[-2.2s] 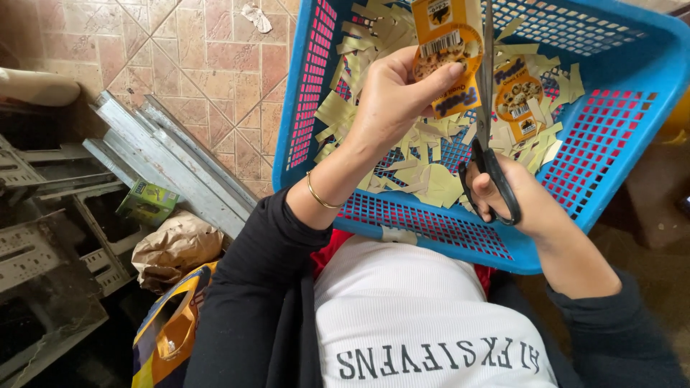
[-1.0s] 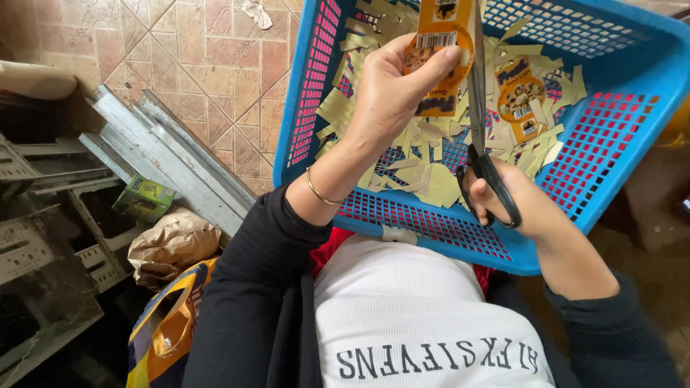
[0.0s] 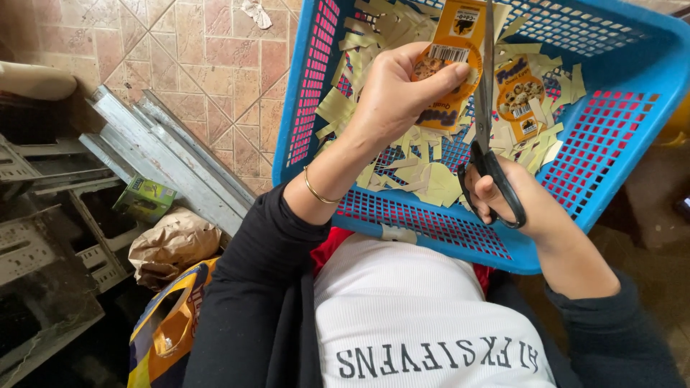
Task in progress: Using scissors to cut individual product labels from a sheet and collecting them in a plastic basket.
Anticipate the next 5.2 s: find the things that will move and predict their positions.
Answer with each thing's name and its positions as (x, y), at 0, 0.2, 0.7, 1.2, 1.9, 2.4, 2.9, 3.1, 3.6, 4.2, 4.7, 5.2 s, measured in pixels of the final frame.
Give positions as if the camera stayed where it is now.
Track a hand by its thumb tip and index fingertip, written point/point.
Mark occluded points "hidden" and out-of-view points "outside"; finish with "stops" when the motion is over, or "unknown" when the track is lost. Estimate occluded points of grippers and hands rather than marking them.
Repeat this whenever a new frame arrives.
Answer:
orange product label: (452, 67) (448, 65) (439, 66) (445, 77) (445, 77) (448, 87) (475, 96) (474, 96) (475, 94) (475, 94) (449, 72) (432, 12)
left hand: (461, 73)/(463, 64) (458, 73)/(459, 66) (447, 76)/(448, 71) (452, 91)/(453, 90) (451, 92)/(454, 89) (461, 71)/(444, 81) (474, 79)/(478, 82) (474, 78)/(477, 80) (475, 78)/(478, 85) (473, 81)/(474, 95) (448, 53)/(459, 36) outside
right hand: (482, 185)/(479, 194) (482, 186)/(479, 194) (476, 187)/(478, 193) (481, 189)/(479, 191) (486, 191)/(481, 196) (484, 192)/(480, 198) (493, 185)/(474, 185) (493, 184)/(474, 185) (489, 182)/(479, 193) (480, 178)/(478, 183) (467, 184)/(475, 180) (463, 175)/(478, 178)

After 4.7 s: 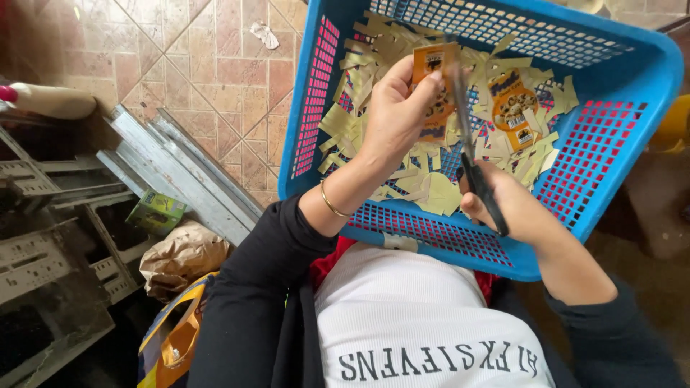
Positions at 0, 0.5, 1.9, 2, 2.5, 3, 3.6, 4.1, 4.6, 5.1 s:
black-handled scissors: (468, 157) (466, 153) (451, 186) (454, 182) (465, 166) (462, 163) (469, 155) stops
orange product label: (437, 95) (417, 45) hidden hidden hidden hidden hidden hidden hidden hidden
orange product label: (514, 109) (514, 109) (509, 134) (499, 131) (468, 55) (403, 14) (448, 60) (447, 64) stops
left hand: (435, 78)/(444, 63) (404, 6)/(418, 6) (486, 148)/(522, 101) (479, 148)/(509, 94) (452, 72)/(446, 58) (412, 49)/(415, 43) (448, 91)/(443, 106) (447, 94)/(445, 107) (447, 94)/(445, 106) (446, 93)/(427, 119)
right hand: (459, 197)/(468, 193) (455, 189)/(470, 191) (455, 217)/(481, 198) (454, 218)/(481, 197) (454, 205)/(494, 198) (456, 209)/(465, 191) (476, 200)/(458, 196) (476, 200)/(459, 199) (475, 197)/(460, 203) (473, 197)/(467, 205)

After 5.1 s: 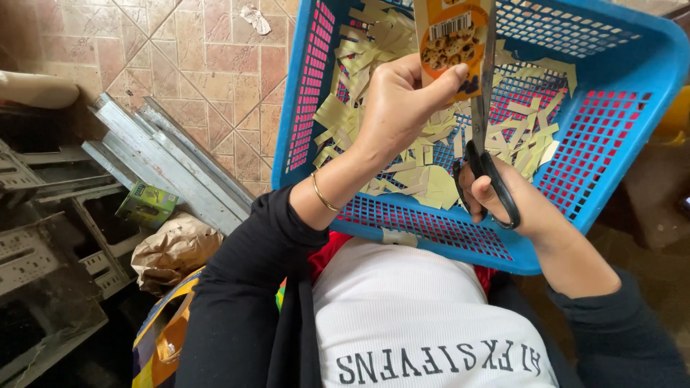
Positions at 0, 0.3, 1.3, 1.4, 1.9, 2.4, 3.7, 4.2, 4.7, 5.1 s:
orange product label: (453, 40) (453, 40) (453, 43) (452, 43) (446, 48) (456, 59) stops
left hand: (456, 73)/(433, 102) (456, 73)/(431, 102) (457, 74)/(432, 102) (457, 75)/(432, 101) (456, 66)/(458, 60) (464, 75)/(465, 74) (468, 80)/(470, 91) (469, 82)/(474, 87) (466, 81)/(472, 79) (465, 83)/(470, 80)

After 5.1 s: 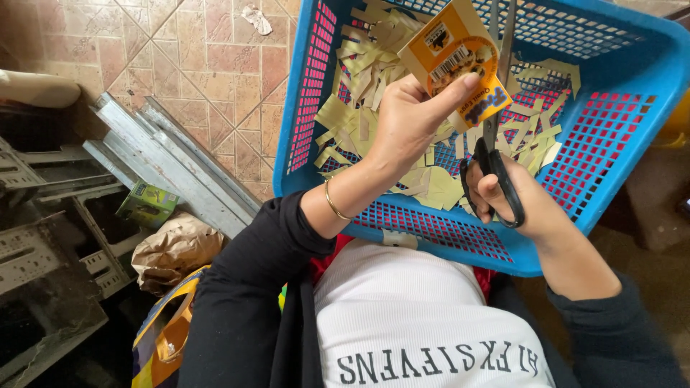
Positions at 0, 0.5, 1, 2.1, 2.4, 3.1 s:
left hand: (467, 86)/(472, 83) (464, 84)/(469, 80) (459, 80)/(465, 76) (464, 87)/(462, 97) (464, 87)/(451, 105) (459, 87)/(461, 84)

